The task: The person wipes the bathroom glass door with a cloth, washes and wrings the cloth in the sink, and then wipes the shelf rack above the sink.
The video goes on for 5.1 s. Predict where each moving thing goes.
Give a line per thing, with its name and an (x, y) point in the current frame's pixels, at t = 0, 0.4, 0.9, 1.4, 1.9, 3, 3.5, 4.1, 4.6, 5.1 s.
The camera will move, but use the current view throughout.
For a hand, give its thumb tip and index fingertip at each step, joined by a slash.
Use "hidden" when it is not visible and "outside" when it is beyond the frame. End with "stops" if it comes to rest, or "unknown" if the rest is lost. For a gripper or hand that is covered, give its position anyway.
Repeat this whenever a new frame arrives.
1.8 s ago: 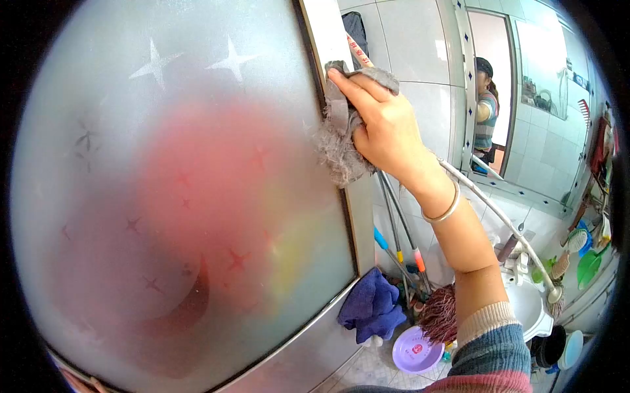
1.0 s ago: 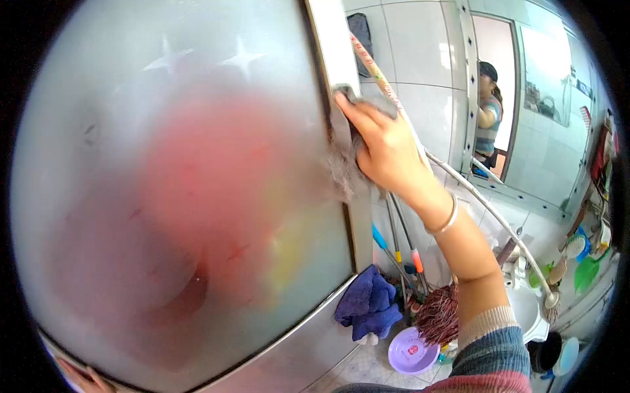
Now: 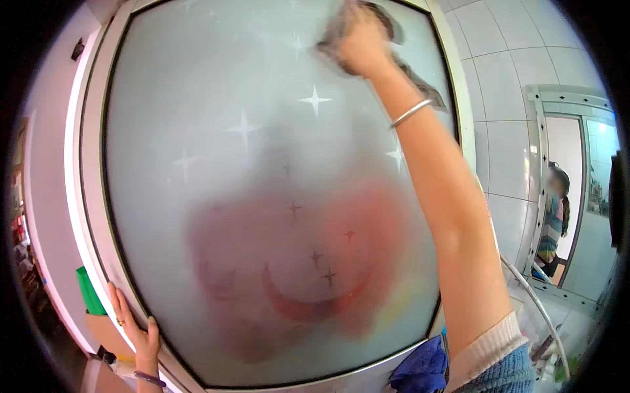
grey cleaning cloth: (362, 41) (289, 148) (208, 1) (313, 43) (127, 205) (438, 184) (269, 346) (250, 358) (326, 357) (390, 353)
left hand: (146, 317)/(116, 289) (144, 322)/(115, 289) (149, 328)/(117, 293) (147, 326)/(116, 292) (144, 318)/(114, 286) (150, 315)/(123, 290) (151, 315)/(124, 292) (154, 315)/(127, 292) (156, 316)/(127, 293) (161, 320)/(129, 296)
right hand: (325, 48)/(339, 16) (310, 147)/(282, 119) outside (313, 28)/(311, 9) (135, 249)/(127, 222) (413, 179)/(416, 160) (272, 358)/(258, 348) (247, 369)/(239, 361) (301, 345)/(316, 330) (385, 346)/(399, 333)

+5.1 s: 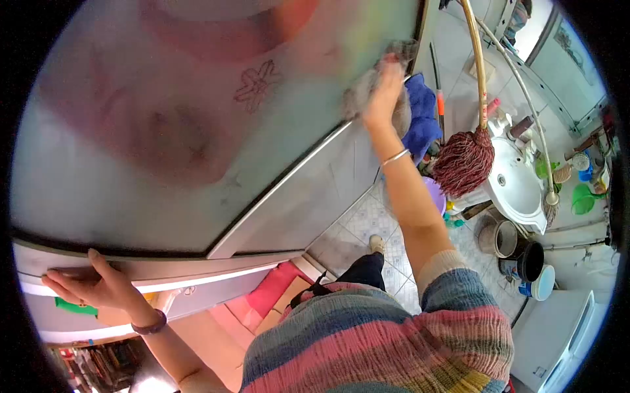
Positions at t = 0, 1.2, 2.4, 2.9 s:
grey cleaning cloth: (379, 90) (136, 208) (356, 236) (371, 145)
left hand: (86, 245)/(47, 269) (83, 268)/(51, 278) (130, 294)/(84, 295) (308, 204)/(314, 176)
right hand: (368, 82)/(381, 61) (101, 228)/(68, 220) (345, 231)/(343, 216) (361, 159)/(366, 144)

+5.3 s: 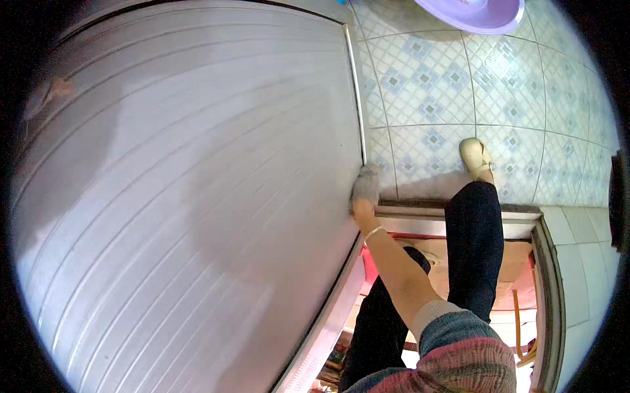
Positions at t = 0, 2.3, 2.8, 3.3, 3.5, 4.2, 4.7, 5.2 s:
grey cleaning cloth: hidden outside (302, 318) (364, 229) (347, 275) outside outside hidden

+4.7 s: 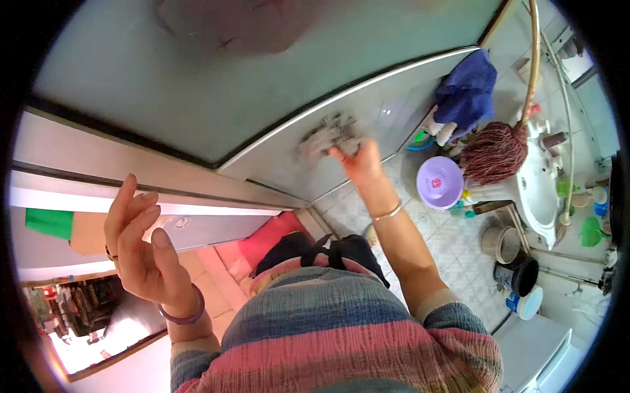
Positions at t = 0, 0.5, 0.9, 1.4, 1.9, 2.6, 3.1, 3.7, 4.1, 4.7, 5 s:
grey cleaning cloth: (332, 137) (430, 86) (316, 123) (319, 104) (238, 198) (343, 184) (453, 238) (505, 260) (534, 220) (523, 215) (515, 244)
left hand: (148, 230)/(153, 208) (207, 188)/(208, 175) (231, 169)/(238, 160) (222, 176)/(228, 169) (165, 225)/(166, 220) (305, 200)/(313, 178) (429, 216)/(432, 212) (513, 227)/(511, 227) (528, 198)/(525, 199) (514, 216)/(509, 210) (501, 246)/(497, 239)
right hand: (356, 128)/(343, 120) (408, 96)/(412, 84) (325, 136)/(322, 123) (310, 136)/(319, 132) (232, 205)/(211, 181) (365, 175)/(335, 168) (473, 245)/(469, 233) (509, 278)/(507, 269) (545, 227)/(539, 218) (522, 198)/(517, 198) (511, 235)/(505, 233)

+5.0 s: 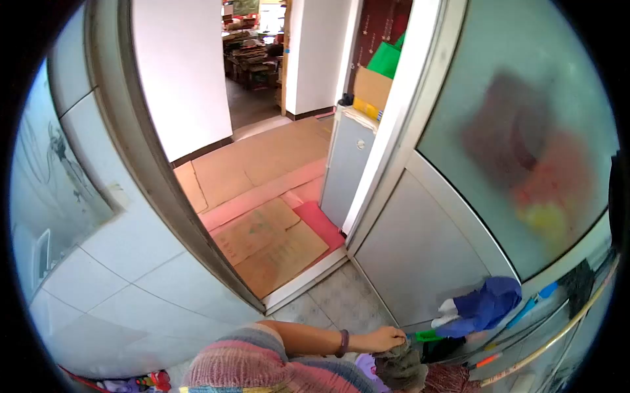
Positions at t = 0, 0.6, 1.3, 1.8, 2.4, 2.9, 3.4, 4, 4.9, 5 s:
grey cleaning cloth: (402, 368) (381, 360) outside outside outside outside outside outside outside outside
left hand: (404, 341)/(404, 342) (381, 333)/(384, 335) outside outside outside outside outside outside outside outside
right hand: (412, 355)/(409, 352) (396, 352)/(395, 347) outside outside outside outside outside outside outside outside

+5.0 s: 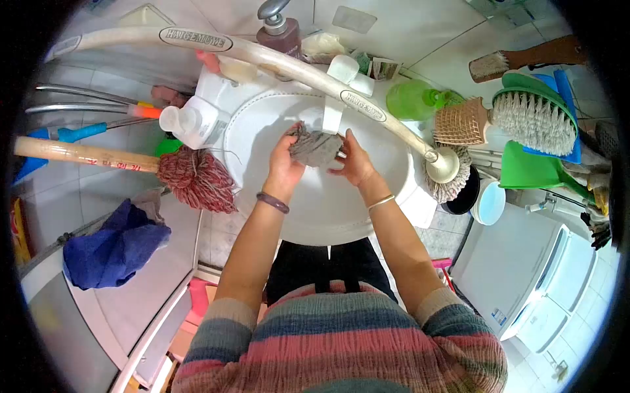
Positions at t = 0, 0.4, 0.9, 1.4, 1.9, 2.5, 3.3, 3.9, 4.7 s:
grey cleaning cloth: (316, 147) (297, 158) (309, 133) (309, 147) (301, 147) (291, 127) (263, 111) (304, 182) (316, 112)
left hand: (293, 137)/(299, 125) (295, 133)/(306, 124) (281, 119)/(285, 111) (296, 120)/(309, 124) (296, 128)/(305, 131) (242, 128)/(240, 122) (261, 154)/(261, 147) (263, 154)/(264, 148) (255, 165)/(256, 160)
right hand: (348, 131)/(332, 138) (301, 147)/(298, 141) (332, 144)/(336, 133) (302, 167)/(295, 163) (298, 136)/(298, 129) (273, 129)/(275, 119) (281, 133)/(273, 127) (304, 206)/(298, 197) (322, 125)/(321, 119)

